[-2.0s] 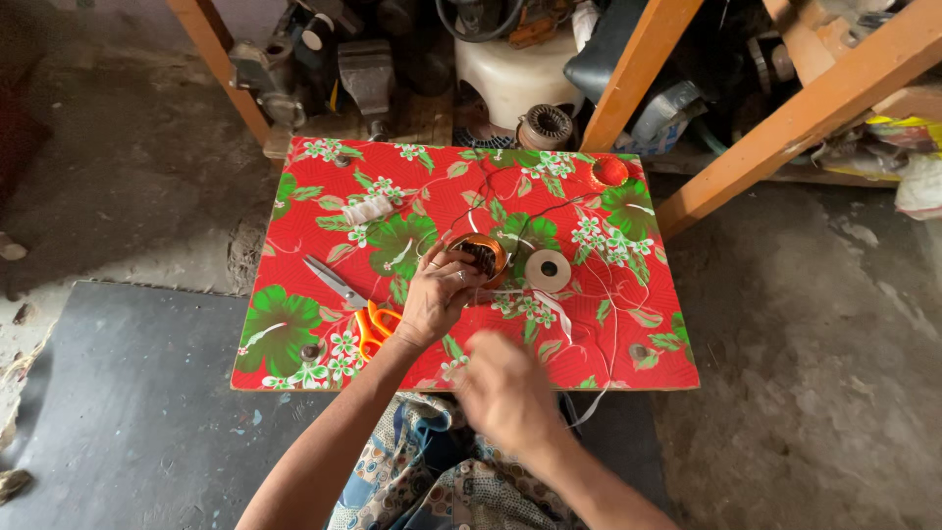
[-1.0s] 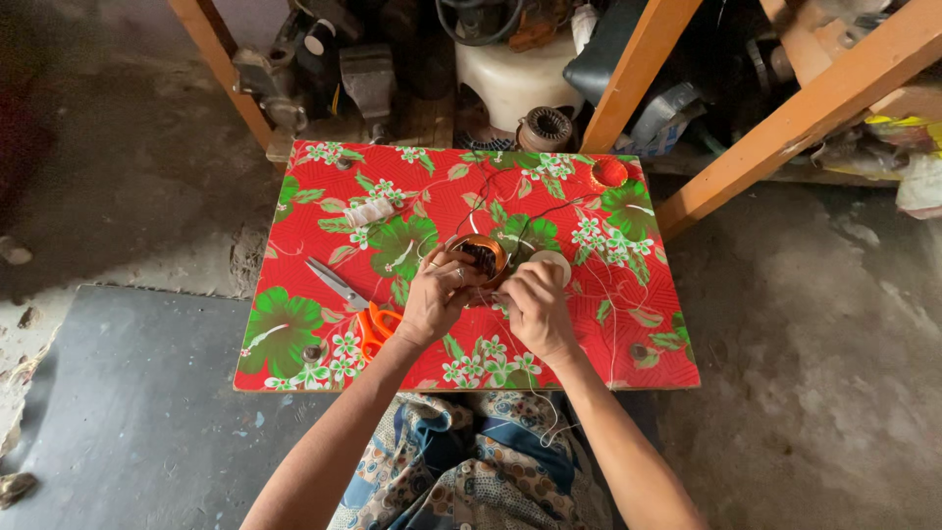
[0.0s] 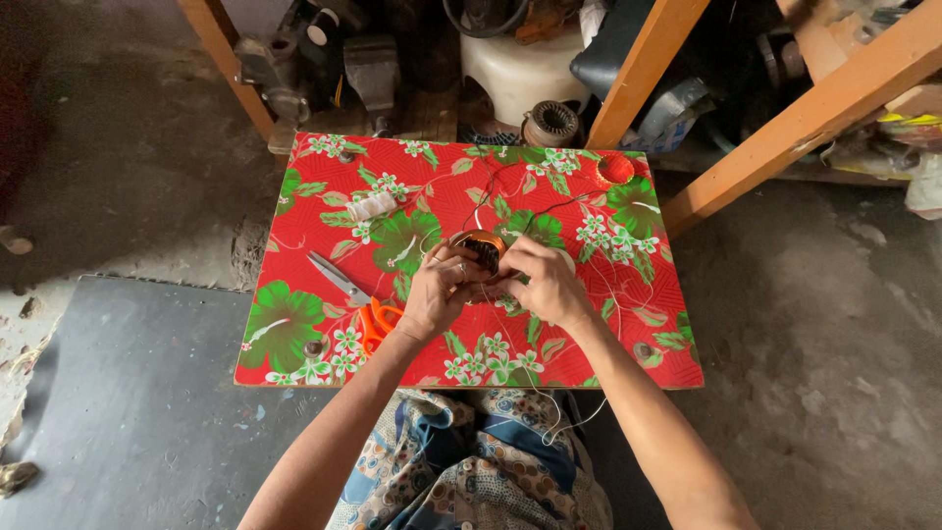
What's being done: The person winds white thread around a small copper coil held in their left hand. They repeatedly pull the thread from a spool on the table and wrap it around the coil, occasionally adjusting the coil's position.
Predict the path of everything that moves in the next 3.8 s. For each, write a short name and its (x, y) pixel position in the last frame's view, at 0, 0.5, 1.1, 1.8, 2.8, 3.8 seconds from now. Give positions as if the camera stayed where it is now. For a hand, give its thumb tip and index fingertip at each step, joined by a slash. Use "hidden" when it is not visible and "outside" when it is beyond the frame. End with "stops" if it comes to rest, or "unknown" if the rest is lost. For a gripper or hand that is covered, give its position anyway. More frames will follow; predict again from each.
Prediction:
right hand: (500, 287)/(504, 270) (501, 301)/(511, 271) (501, 295)/(507, 292) (507, 284)/(497, 267) (497, 292)/(494, 254) (502, 283)/(513, 241)

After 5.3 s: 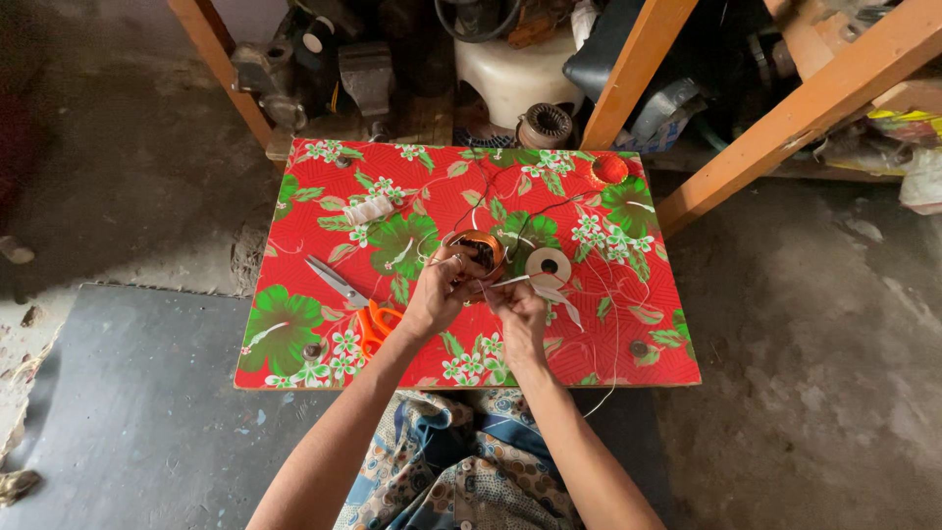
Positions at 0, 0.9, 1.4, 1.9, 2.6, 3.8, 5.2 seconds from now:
length of white thread: (492, 297) (499, 283) (497, 281) (503, 275) (499, 276) (528, 298) (508, 298)
left hand: (476, 283)/(479, 273) (476, 285)/(479, 268) (484, 293)/(501, 281) (486, 296)/(510, 281) (487, 294)/(502, 280) (484, 284)/(491, 232) (480, 284)/(488, 258)
right hand: (489, 293)/(491, 289) (506, 271)/(498, 285) (506, 264)/(508, 278) (502, 261)/(508, 279) (500, 252)/(515, 285) (588, 243)/(594, 241) (510, 315)/(520, 319)

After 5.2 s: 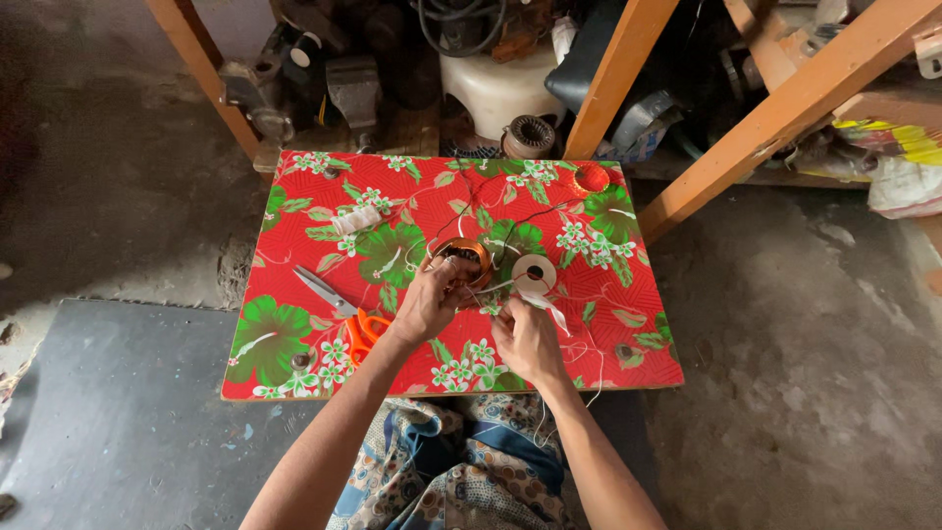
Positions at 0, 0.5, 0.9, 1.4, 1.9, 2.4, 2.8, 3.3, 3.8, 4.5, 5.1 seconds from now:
length of white thread: (493, 306) (492, 307) (491, 306) (480, 300) (476, 294) (505, 330) (514, 332) (512, 331) (512, 330) (505, 328) (501, 327)
left hand: (465, 292)/(473, 267) (469, 293)/(474, 269) (470, 292)/(470, 273) (464, 292)/(468, 279) (465, 297)/(464, 283) stops
right hand: (496, 322)/(505, 327) (490, 321)/(499, 327) (489, 321)/(498, 324) (485, 306)/(492, 305) (474, 299)/(485, 296) (483, 272)/(466, 275) (476, 272)/(472, 280) (479, 267)/(461, 268) (473, 264)/(459, 264) (472, 256)/(464, 254) (463, 259)/(464, 251)

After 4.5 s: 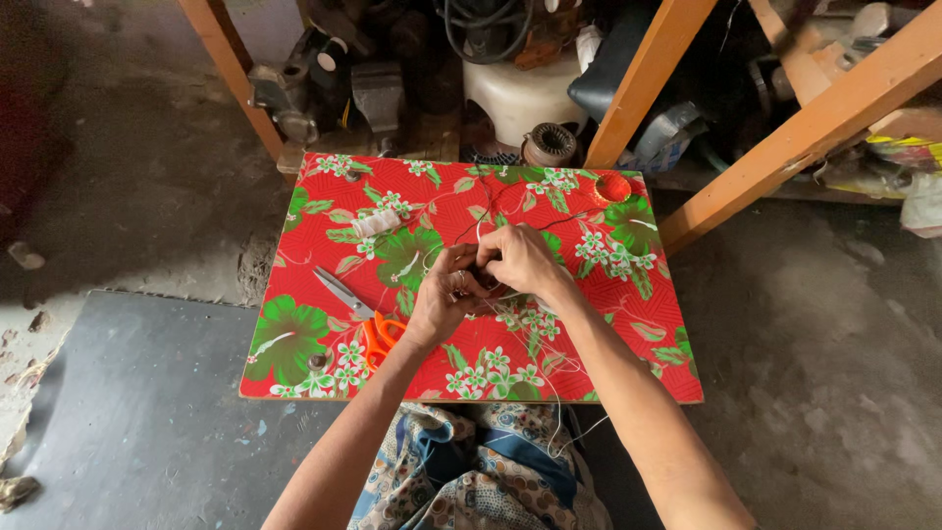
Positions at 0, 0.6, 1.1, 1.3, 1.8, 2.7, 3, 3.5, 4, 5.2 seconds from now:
length of white thread: (523, 336) (519, 334) (518, 335) (518, 336) (501, 307) (651, 292) (533, 309) (497, 313) (502, 313) (668, 287)
right hand: (491, 263)/(483, 260) (482, 265)/(484, 257) (485, 268)/(486, 262) (487, 264)/(487, 259) (493, 236)/(500, 234) outside (563, 280)/(565, 284) (500, 310)/(505, 310) (514, 322)/(501, 312) (936, 251)/(937, 245)

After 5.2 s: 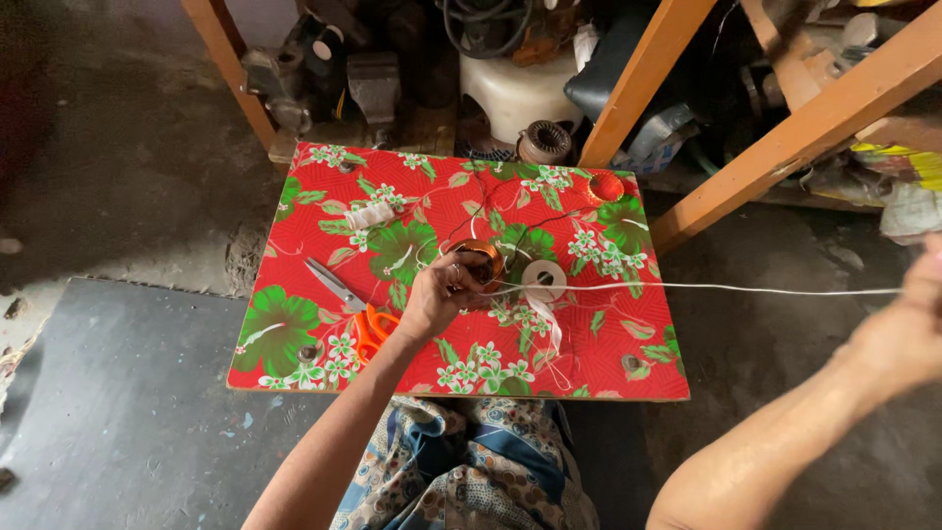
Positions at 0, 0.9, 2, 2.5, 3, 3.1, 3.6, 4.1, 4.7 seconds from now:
length of white thread: (662, 286) (565, 307) (565, 289) (569, 293) (520, 290) (519, 290) (495, 316) (495, 317) (517, 294)
right hand: (927, 256)/(928, 250) (595, 271)/(599, 247) (608, 300)/(613, 297) (626, 274)/(650, 258) (535, 306)/(543, 296) (530, 308)/(538, 302) (498, 348)/(495, 339) (511, 345)/(493, 347) (541, 309)/(549, 299)

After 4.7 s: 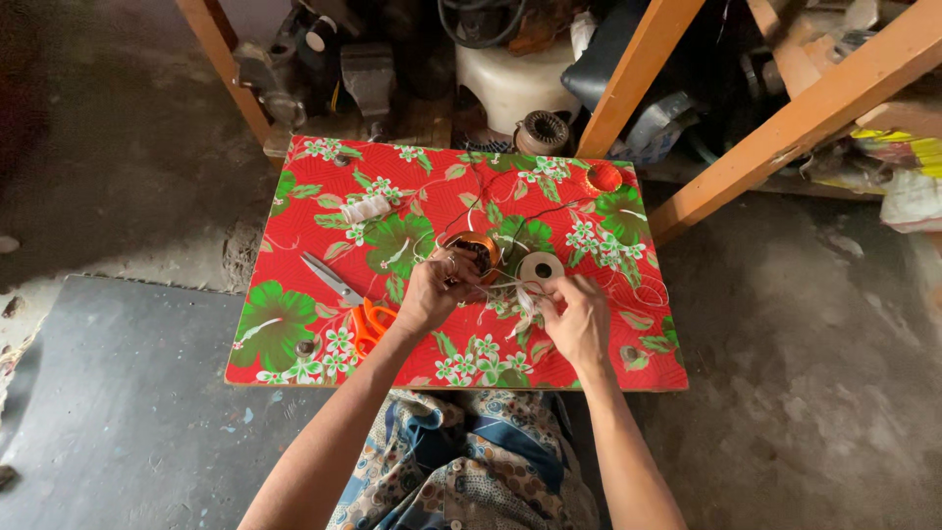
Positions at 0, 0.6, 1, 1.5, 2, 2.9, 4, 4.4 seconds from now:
length of white thread: (515, 286) (524, 286) (552, 272) (563, 297) (529, 286) (519, 286) stops
right hand: (539, 301)/(547, 291) (554, 295)/(558, 294) (615, 274)/(620, 279) (618, 280)/(628, 257) (551, 275)/(563, 277) (534, 294)/(538, 278) (538, 308)/(548, 305) (530, 274)/(539, 278)

